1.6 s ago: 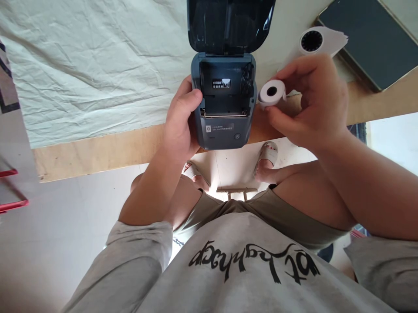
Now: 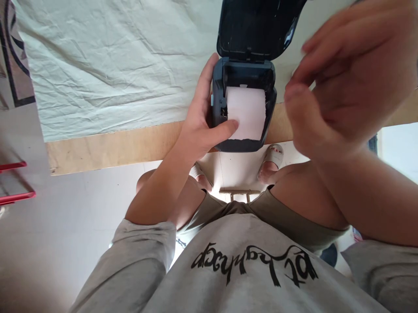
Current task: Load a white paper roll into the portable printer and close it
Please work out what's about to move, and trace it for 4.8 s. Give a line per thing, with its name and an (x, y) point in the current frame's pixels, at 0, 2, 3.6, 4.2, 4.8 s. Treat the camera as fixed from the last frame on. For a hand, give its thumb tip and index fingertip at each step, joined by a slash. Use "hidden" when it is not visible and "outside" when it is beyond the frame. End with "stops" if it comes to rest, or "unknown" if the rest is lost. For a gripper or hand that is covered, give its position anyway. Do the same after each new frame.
white paper roll with small core: (246, 106) (236, 125) (328, 89) (287, 94) (287, 94)
left hand: (243, 123)/(223, 52) (205, 76)/(230, 85) (214, 81)/(234, 90) (220, 82)/(240, 81) (220, 82)/(239, 82)
right hand: (291, 97)/(300, 68) (257, 125)/(276, 44) (289, 115)/(304, 98) (325, 85)/(369, 14) (331, 71)/(348, 14)

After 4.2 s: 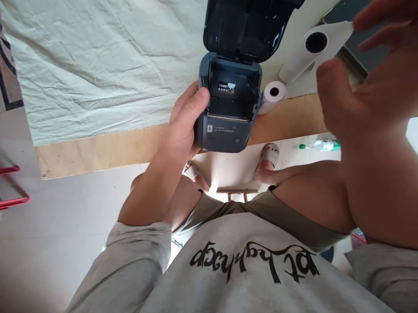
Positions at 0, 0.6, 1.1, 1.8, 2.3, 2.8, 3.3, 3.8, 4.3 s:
white paper roll with wide black core: (310, 51) (315, 50) (312, 55) (238, 82) (221, 104) (230, 107) (230, 133) (225, 135) (225, 133)
left hand: (202, 84)/(224, 83) (202, 85)/(224, 84) (203, 85)/(226, 88) (209, 91)/(221, 88) (218, 119)/(208, 64) (223, 124)/(214, 62) (222, 121)/(214, 68) (212, 101)/(218, 81) (197, 98)/(210, 101)
right hand: (306, 86)/(342, 17) (314, 72)/(326, 16) (294, 78)/(311, 27) (244, 92)/(237, 81) (232, 137)/(229, 130) unknown

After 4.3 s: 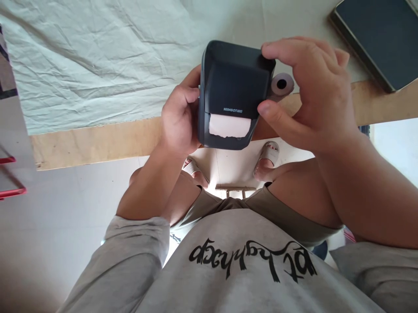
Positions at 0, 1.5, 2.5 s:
white paper roll with wide black core: (229, 126) (235, 94) (370, 31)
left hand: (202, 87)/(216, 90) (213, 76)/(225, 76) (213, 81)/(226, 71)
right hand: (261, 110)/(265, 58) (253, 83)/(250, 81) (389, 3)/outside

